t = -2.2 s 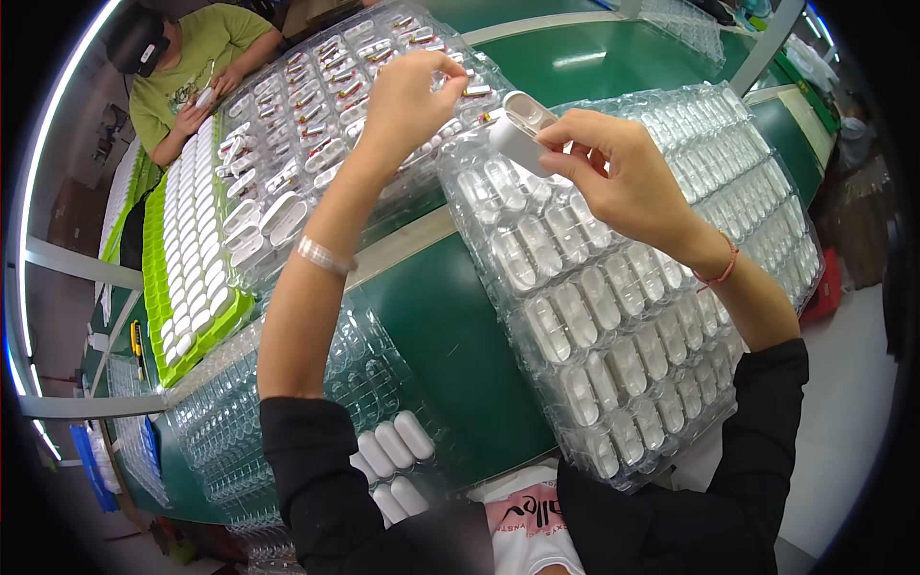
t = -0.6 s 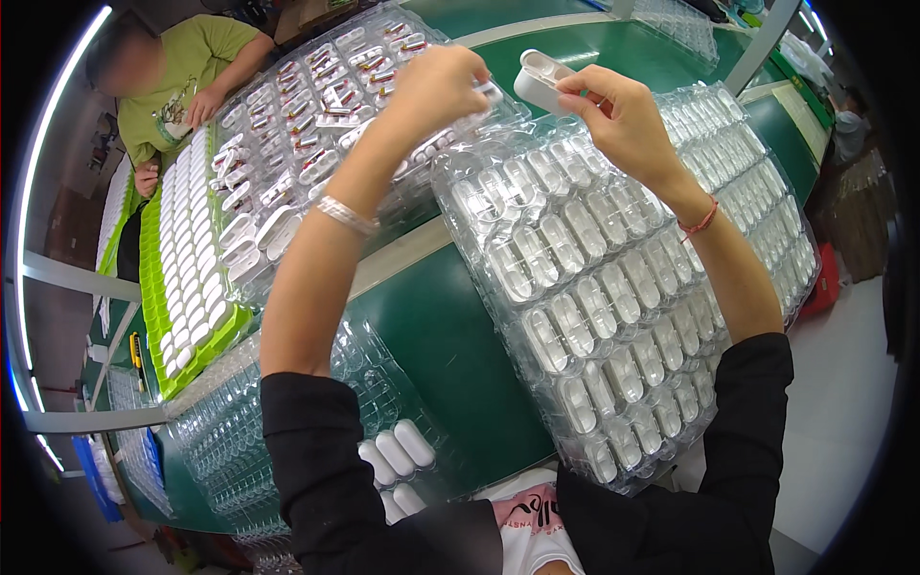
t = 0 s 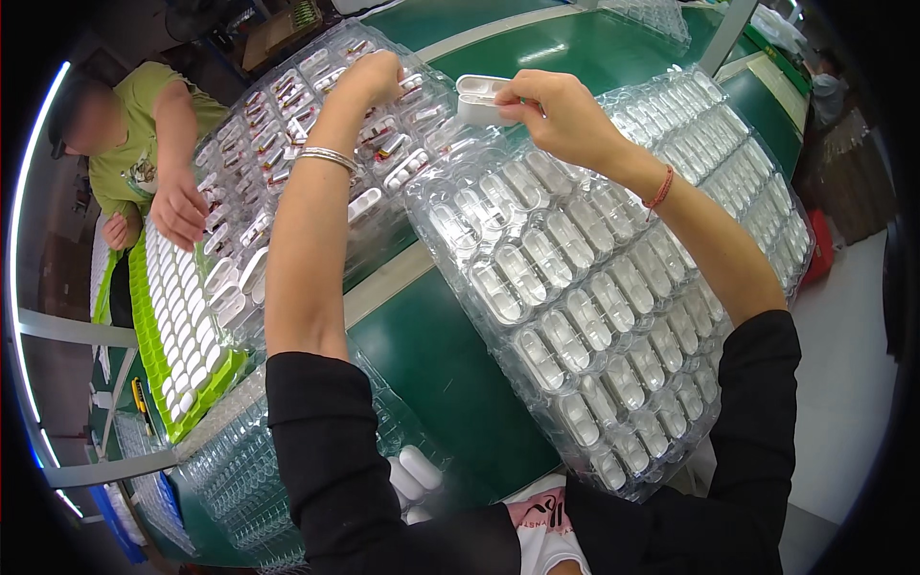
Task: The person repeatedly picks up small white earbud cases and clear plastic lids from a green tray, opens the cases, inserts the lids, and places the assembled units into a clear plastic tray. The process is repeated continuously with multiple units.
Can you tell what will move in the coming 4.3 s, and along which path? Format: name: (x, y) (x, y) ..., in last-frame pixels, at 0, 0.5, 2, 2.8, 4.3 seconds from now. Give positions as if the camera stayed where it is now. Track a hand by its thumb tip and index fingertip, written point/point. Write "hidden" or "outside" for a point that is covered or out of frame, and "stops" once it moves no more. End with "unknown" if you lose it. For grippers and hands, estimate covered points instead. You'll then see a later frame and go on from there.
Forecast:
open white earbud case with lid: (483, 99) (456, 86) (387, 89) stops
white insert with battery and red circuit board: hidden (396, 65) (383, 340) (393, 368) (391, 386)
left hand: (397, 92)/(395, 83) (389, 72)/(370, 68) (345, 358)/(380, 337) (382, 396)/(355, 351) (410, 403)/(371, 383)
right hand: (513, 109)/(503, 103) (480, 92)/(472, 88) (403, 373)/(352, 314) (413, 398)/(373, 379) (418, 377)/(397, 354)

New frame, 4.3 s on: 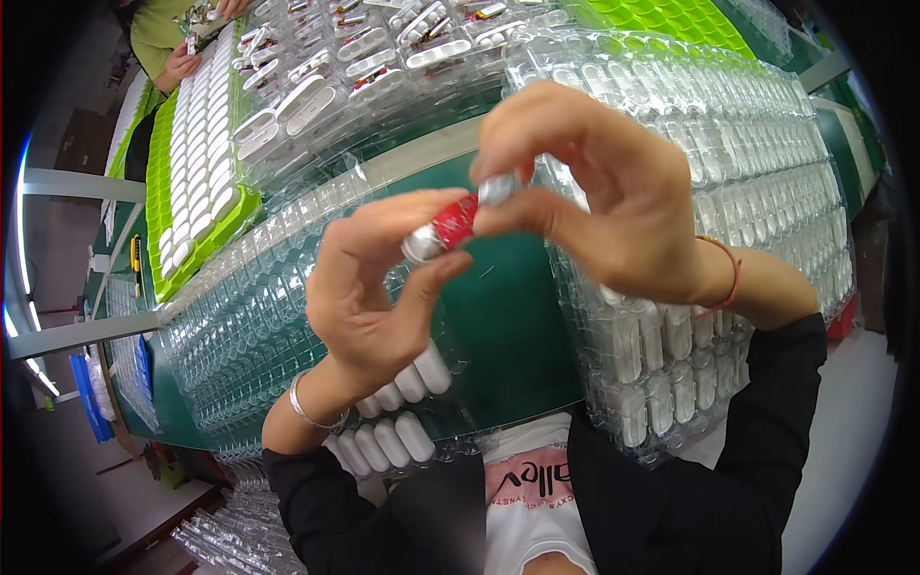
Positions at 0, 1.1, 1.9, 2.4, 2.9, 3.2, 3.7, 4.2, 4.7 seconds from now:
white insert with battery and red circuit board: (453, 223) (429, 203) (432, 212) (441, 193) (313, 71) (257, 63) hidden hidden hidden
white insert with battery and red circuit board: hidden hidden hidden hidden hidden hidden hidden (292, 44) (453, 134)
left hand: (461, 261)/(424, 215) (439, 228)/(409, 187) (444, 236)/(414, 194) (432, 224)/(430, 175) (324, 74)/(313, 56) (263, 67)/(256, 52) (280, 69)/(282, 58) (283, 48)/(283, 36) (432, 172)/(439, 147)
right hand: (493, 217)/(487, 168) (488, 192)/(456, 180) (489, 202)/(463, 193) (488, 201)/(463, 170) (489, 178)/(459, 132) (484, 192)/(457, 161) (485, 197)/(460, 176) (484, 190)/(461, 171) (474, 185)/(455, 92)

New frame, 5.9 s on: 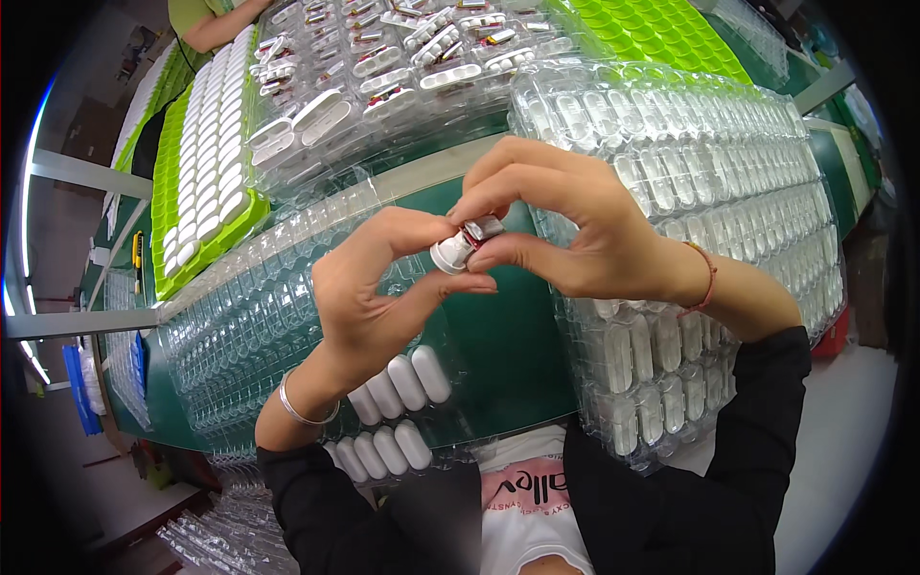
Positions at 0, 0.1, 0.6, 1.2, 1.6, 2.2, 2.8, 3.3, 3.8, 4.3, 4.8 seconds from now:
white insert with battery and red circuit board: (464, 244) (464, 250) (488, 228) (478, 231) (462, 278) (460, 283) (462, 286) (453, 262) (462, 269) (267, 48) hidden
left hand: (467, 277)/(453, 229) (471, 278)/(456, 235) (496, 254)/(479, 209) (487, 273)/(468, 216) (475, 302)/(451, 254) (486, 316)/(452, 260) (491, 309)/(464, 260) (471, 298)/(441, 241) (470, 298)/(451, 252) (273, 52)/(258, 49) (254, 74)/(252, 62)
right hand: (488, 257)/(475, 224) (489, 259)/(478, 231) (516, 225)/(508, 208) (503, 240)/(501, 208) (495, 277)/(490, 238) (497, 275)/(495, 242) (498, 288)/(488, 259) (494, 279)/(486, 225) (500, 261)/(500, 226) (488, 234)/(463, 201) (490, 226)/(464, 202)

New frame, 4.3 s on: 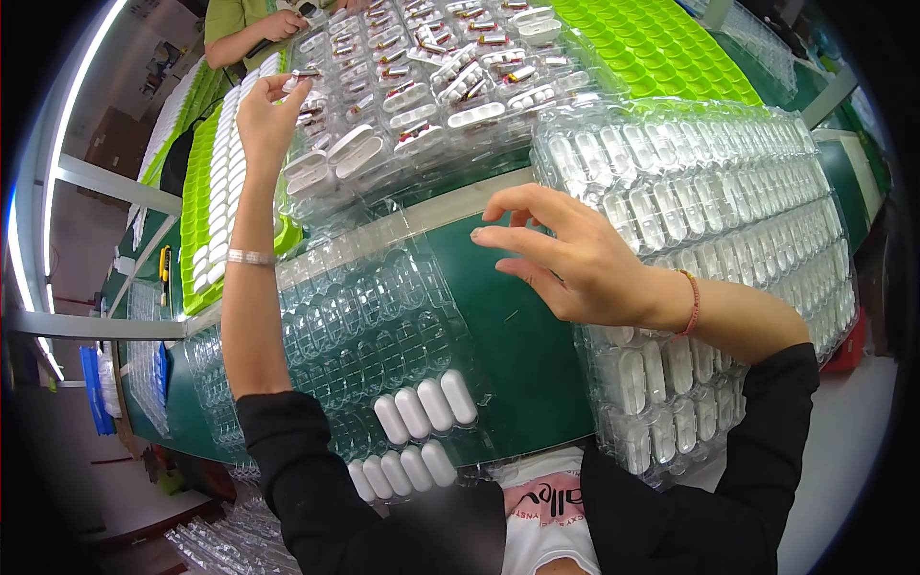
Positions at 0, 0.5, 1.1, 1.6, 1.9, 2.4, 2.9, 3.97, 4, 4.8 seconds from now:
white earbud case shell: (391, 418) (391, 418) (377, 412) (395, 449) (371, 420) (413, 395) (387, 395) (466, 315) (461, 314) (446, 313)
white earbud case lid: hidden hidden hidden hidden hidden hidden hidden (529, 238) (524, 243) (507, 286)
left hand: (306, 85)/(291, 81) (288, 106)/(285, 94) (384, 418)/(363, 392) (384, 458)/(352, 455) (354, 441)/(314, 420) (387, 415)/(366, 396) (366, 413)/(347, 390) (460, 318)/(459, 263) (455, 320)/(454, 263) (457, 339)/(449, 282)
right hand: (513, 268)/(491, 240) (516, 261)/(492, 240) (543, 267)/(505, 258) (711, 177)/(709, 158) (816, 141)/(816, 135) (791, 135)/(796, 126) (796, 136)/(801, 135) (537, 235)/(495, 193) (528, 245)/(485, 199) (519, 320)/(470, 253)

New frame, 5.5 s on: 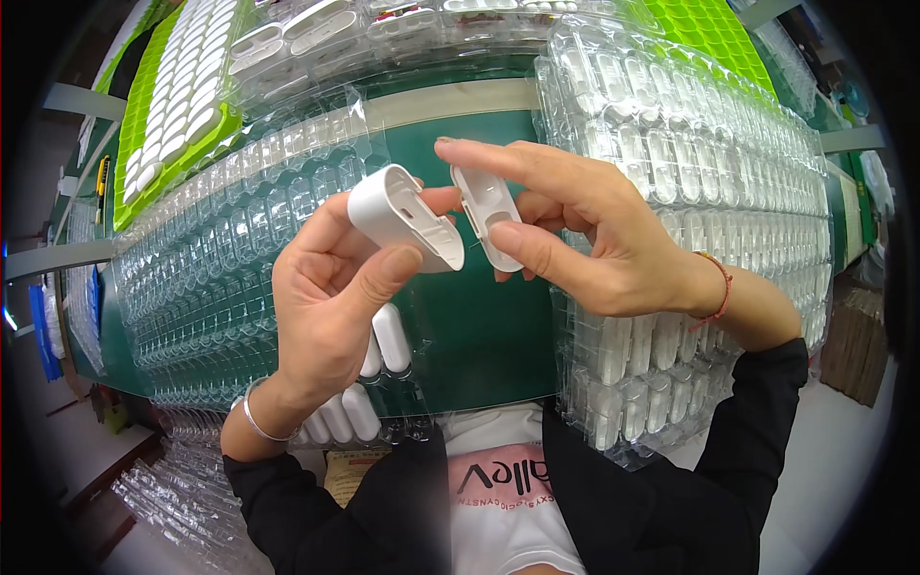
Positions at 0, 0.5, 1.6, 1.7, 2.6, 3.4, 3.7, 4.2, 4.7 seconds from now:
white earbud case shell: (404, 218) (408, 223) (467, 209) (462, 207) (467, 238) (402, 87) outside hidden hidden
white earbud case lid: (489, 216) (489, 211) (515, 167) (521, 175) (488, 194) (425, 28) outside hidden hidden
white earbud case shell: (369, 356) (369, 356) (369, 356) (369, 356) (369, 356) (369, 356) (369, 356) (369, 356) (306, 322)
left hand: (409, 253)/(409, 180) (403, 251)/(406, 189) (461, 237)/(445, 188) (450, 234)/(439, 187) (449, 272)/(429, 181) (393, 133)/(393, 98) (335, 227)/(342, 189) (322, 381)/(303, 363) (289, 333)/(250, 297)
right hand: (501, 243)/(449, 153) (504, 241)/(448, 143) (509, 201)/(463, 137) (506, 208)/(466, 136) (507, 236)/(491, 174) (452, 124)/(436, 100) outside outside (832, 170)/(829, 173)

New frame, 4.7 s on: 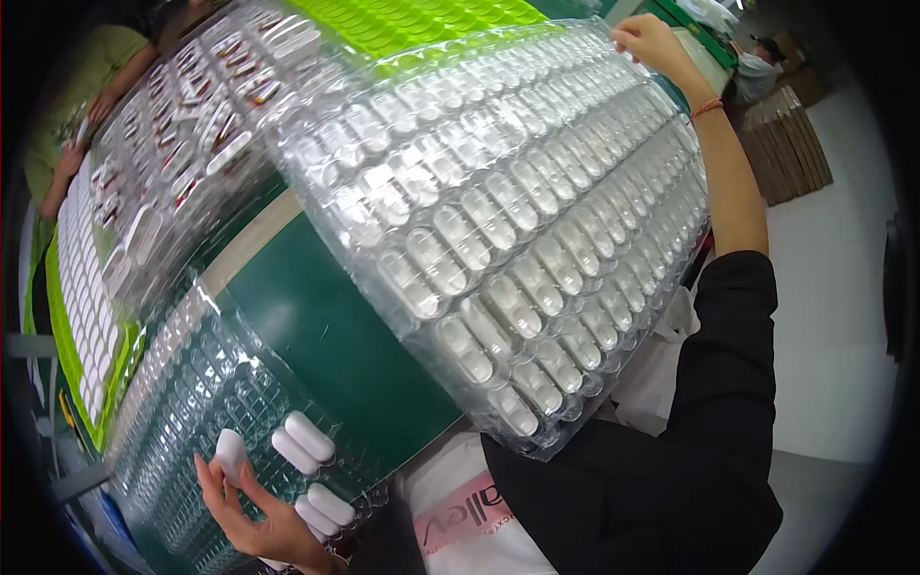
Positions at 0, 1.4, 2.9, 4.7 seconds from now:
white earbud case shell: (230, 456) (233, 379) (250, 362) (279, 350)
white earbud case lid: hidden (431, 123) (276, 321) (267, 299)
left hand: (237, 471)/(196, 457) (241, 399)/(222, 348) (262, 388)/(230, 343) (286, 375)/(258, 333)
right hand: (615, 36)/(616, 42) (441, 95)/(413, 107) (304, 336)/(264, 320) (319, 295)/(290, 308)

